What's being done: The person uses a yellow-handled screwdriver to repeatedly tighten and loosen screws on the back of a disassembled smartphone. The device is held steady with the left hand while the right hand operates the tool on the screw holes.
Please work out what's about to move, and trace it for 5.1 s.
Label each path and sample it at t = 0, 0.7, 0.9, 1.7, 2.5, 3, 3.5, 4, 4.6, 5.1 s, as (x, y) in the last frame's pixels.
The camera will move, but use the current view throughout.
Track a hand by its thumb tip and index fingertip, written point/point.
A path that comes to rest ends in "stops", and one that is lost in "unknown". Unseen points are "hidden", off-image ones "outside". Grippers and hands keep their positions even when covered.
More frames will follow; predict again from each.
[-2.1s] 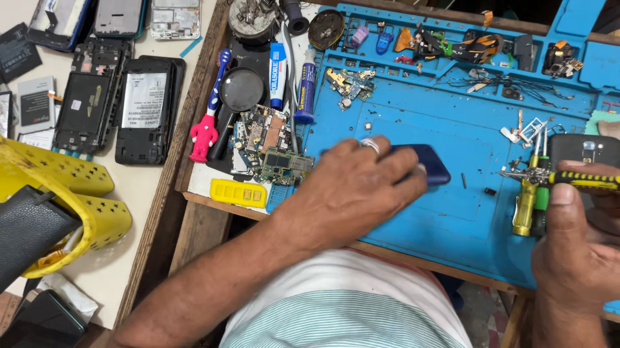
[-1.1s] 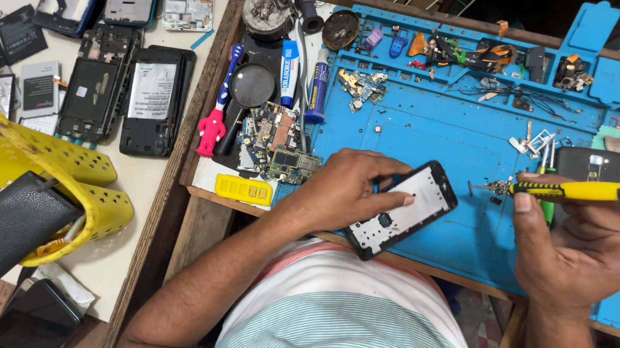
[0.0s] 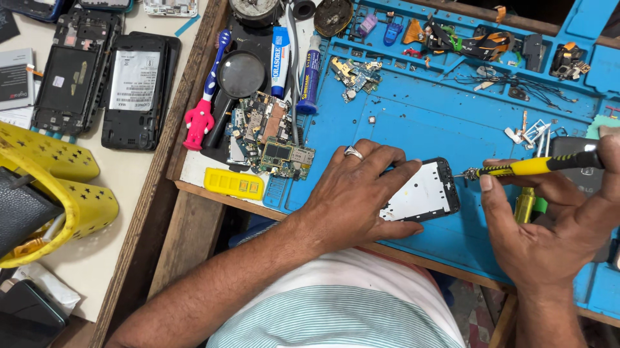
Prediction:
dark blue smartphone with exposed silver inner plate: (403, 194) (404, 194) (404, 194) (405, 194) (405, 194) (406, 194) (392, 150) (438, 124) (410, 189) (411, 195)
yellow and black screwdriver: (533, 166) (531, 167) (531, 167) (530, 168) (530, 169) (539, 170) (586, 177) (598, 173) (572, 170) (561, 175)
left hand: (415, 236)/(416, 167) (415, 236)/(416, 166) (415, 236)/(416, 166) (414, 235)/(417, 166) (415, 235)/(415, 166) (417, 234)/(420, 165) (407, 179)/(425, 156) (403, 157)/(438, 128) (403, 190)/(414, 157) (404, 197)/(421, 164)
right hand: (495, 184)/(593, 158) (494, 180)/(590, 155) (494, 181)/(590, 157) (491, 180)/(593, 155) (485, 182)/(590, 154) (499, 187)/(595, 162) (544, 185)/(556, 180) (553, 183)/(564, 176) (530, 178)/(541, 171) (520, 180)/(533, 178)

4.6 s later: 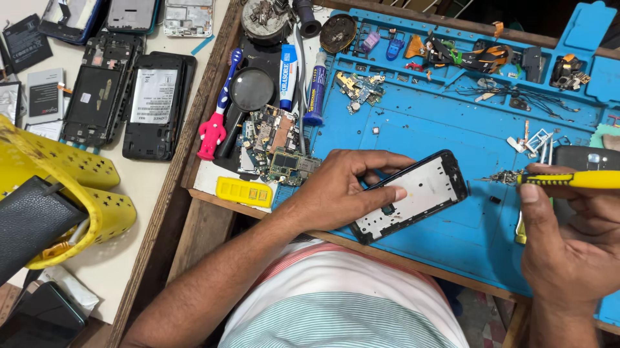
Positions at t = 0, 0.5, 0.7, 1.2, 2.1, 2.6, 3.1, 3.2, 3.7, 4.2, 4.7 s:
yellow and black screwdriver: (572, 179) (560, 183) (558, 184) (557, 185) stops
right hand: (530, 187)/(541, 180) (519, 188)/(533, 187) stops

